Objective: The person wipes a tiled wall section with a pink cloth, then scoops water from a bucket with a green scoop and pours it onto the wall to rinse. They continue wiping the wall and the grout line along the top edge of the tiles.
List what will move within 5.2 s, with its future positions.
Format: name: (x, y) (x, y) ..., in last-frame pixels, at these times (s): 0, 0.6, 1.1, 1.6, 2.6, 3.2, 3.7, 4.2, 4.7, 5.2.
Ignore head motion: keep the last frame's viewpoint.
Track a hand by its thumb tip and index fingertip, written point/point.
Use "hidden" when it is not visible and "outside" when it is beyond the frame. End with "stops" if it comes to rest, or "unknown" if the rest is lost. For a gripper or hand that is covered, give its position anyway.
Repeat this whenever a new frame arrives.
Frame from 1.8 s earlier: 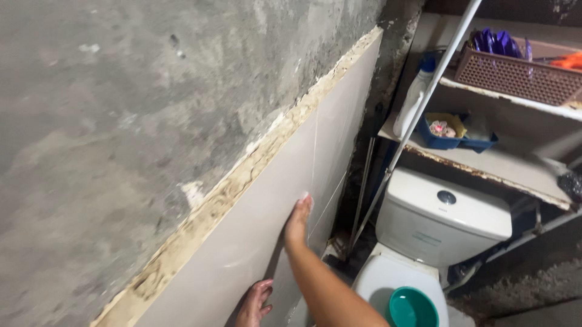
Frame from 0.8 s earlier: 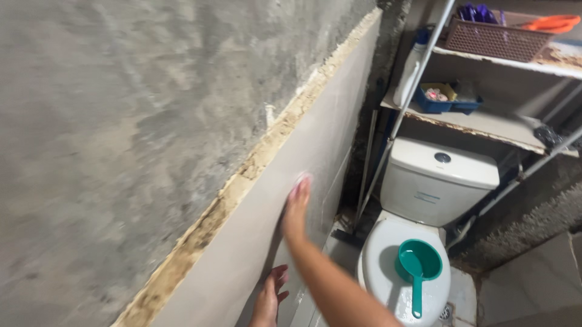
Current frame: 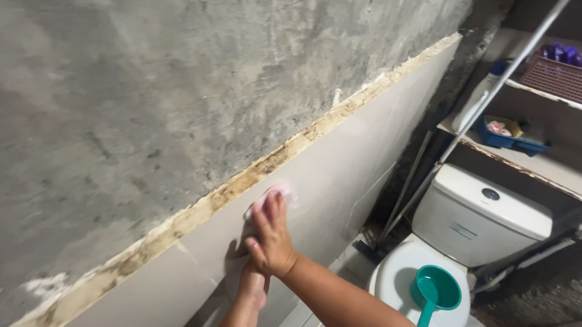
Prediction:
pink and white cloth: (273, 197) (248, 212) (229, 224) (311, 172) (289, 214) (307, 234) (288, 231) (228, 246) (208, 256) (204, 253)
left hand: (257, 244)/(270, 234) (252, 255)/(270, 249) (248, 272)/(263, 272) (253, 272)/(269, 271) (262, 267)/(274, 261) (238, 302)/(258, 299) (228, 321)/(249, 317) outside/(235, 325) outside outside
right hand: (252, 239)/(260, 207) (234, 249)/(235, 227) (208, 264)/(217, 233) (306, 177)/(327, 164) (269, 237)/(291, 206) (298, 234)/(312, 227) (271, 239)/(292, 225) (196, 278)/(233, 244) (182, 280)/(209, 247) (172, 283)/(197, 248)

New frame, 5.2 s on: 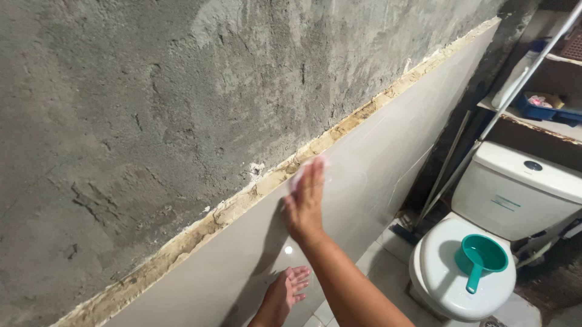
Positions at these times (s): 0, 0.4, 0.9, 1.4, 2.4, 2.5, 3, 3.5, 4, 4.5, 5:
pink and white cloth: (307, 173) (248, 246) (290, 234) (307, 229) (321, 228) (321, 227) (312, 234) (308, 228) (308, 219) (318, 195) (344, 191)
left hand: (290, 269)/(306, 269) (298, 268)/(313, 268) (298, 266)/(312, 268) (295, 268)/(308, 267) (296, 274)/(310, 276) (299, 277)/(308, 278) (291, 272)/(303, 276) (293, 278)/(303, 280) (286, 274)/(296, 275) (287, 269)/(301, 270) (296, 257)/(310, 258)
right hand: (283, 196)/(304, 167) (239, 292)/(231, 265) (273, 272)/(288, 237) (289, 249)/(309, 227) (309, 226)/(325, 218) (311, 224)/(325, 218) (297, 235)/(316, 224) (293, 249)/(315, 227) (290, 240)/(304, 220) (308, 211)/(322, 195) (348, 186)/(346, 189)

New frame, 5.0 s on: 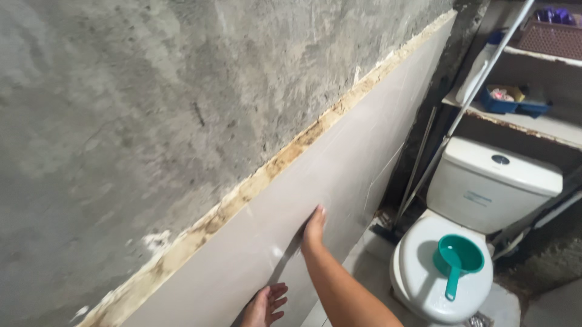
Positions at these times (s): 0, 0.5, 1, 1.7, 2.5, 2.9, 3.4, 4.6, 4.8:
pink and white cloth: (319, 209) (330, 207) (326, 182) (348, 178) (339, 180) (350, 177) (359, 174) (407, 181) (466, 195)
left hand: (269, 286)/(285, 285) (288, 262)/(301, 262) (298, 247)/(312, 248) (302, 246)/(316, 248) (315, 254)/(324, 257) (311, 243)/(324, 245) (323, 208)/(331, 206) (377, 188)/(384, 190) (398, 193)/(406, 197)
right hand: (322, 205)/(322, 206) (334, 200)/(334, 202) (321, 185)/(337, 173) (350, 173)/(354, 172) (343, 182)/(345, 177) (353, 174)/(345, 174) (365, 166)/(352, 168) (417, 172)/(415, 174) (479, 189)/(474, 191)

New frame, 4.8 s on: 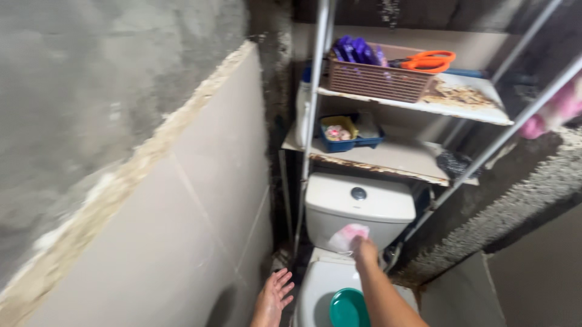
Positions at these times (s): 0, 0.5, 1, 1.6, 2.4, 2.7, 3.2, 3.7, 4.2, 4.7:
pink and white cloth: (349, 238) (376, 214) stops
green plastic scoop: (349, 310) (349, 310) (349, 310) (351, 309) (284, 180) (293, 239) (295, 283) (295, 292) (267, 215) (307, 304)
left hand: (273, 275)/(286, 269) (303, 262)/(316, 261) (287, 300)/(302, 299) outside (221, 309)/(227, 299) (246, 287)/(248, 276) (272, 297)/(266, 295) (264, 304)/(263, 300) (241, 297)/(240, 289) (240, 298)/(238, 290)
right hand: (359, 232)/(354, 235) (395, 230)/(386, 235) outside outside (296, 247)/(298, 249) (335, 304)/(338, 307) outside/(355, 325) (329, 285)/(314, 279) (311, 241)/(294, 220) (334, 289)/(325, 283)

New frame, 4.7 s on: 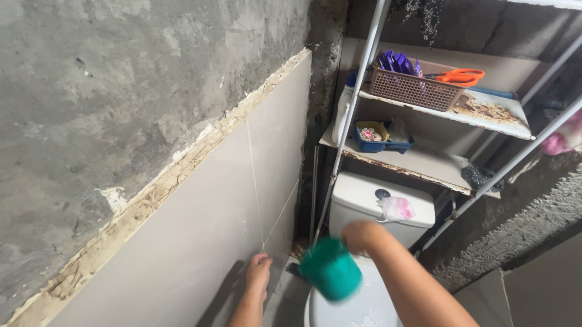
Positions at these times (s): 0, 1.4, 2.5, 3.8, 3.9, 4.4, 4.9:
green plastic scoop: (330, 270) outside outside outside outside outside (299, 279)
left hand: (270, 259)/(268, 253) outside outside outside outside outside outside/(219, 311)
right hand: (358, 253)/(350, 249) outside outside outside outside outside outside

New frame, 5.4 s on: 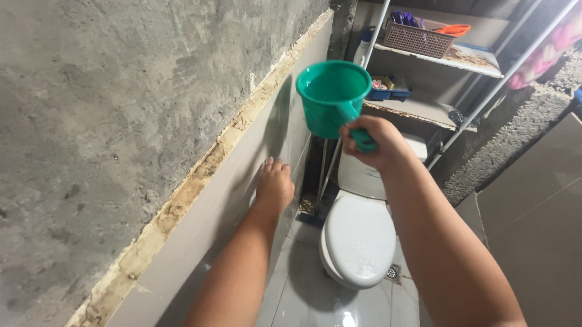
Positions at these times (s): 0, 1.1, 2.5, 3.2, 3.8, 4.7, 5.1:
green plastic scoop: (334, 99) (335, 107) (319, 197) (199, 287) (180, 318) (289, 275) (278, 224)
left hand: (289, 181)/(287, 167) (274, 167)/(274, 132) (226, 237)/(229, 209) (112, 309)/(131, 264) outside/(115, 312) (153, 320)/(157, 290) (228, 252)/(227, 236)
right hand: (352, 123)/(350, 124) (376, 134)/(363, 132) (362, 237)/(346, 228) (280, 317)/(260, 310) outside outside (295, 289)/(294, 281)

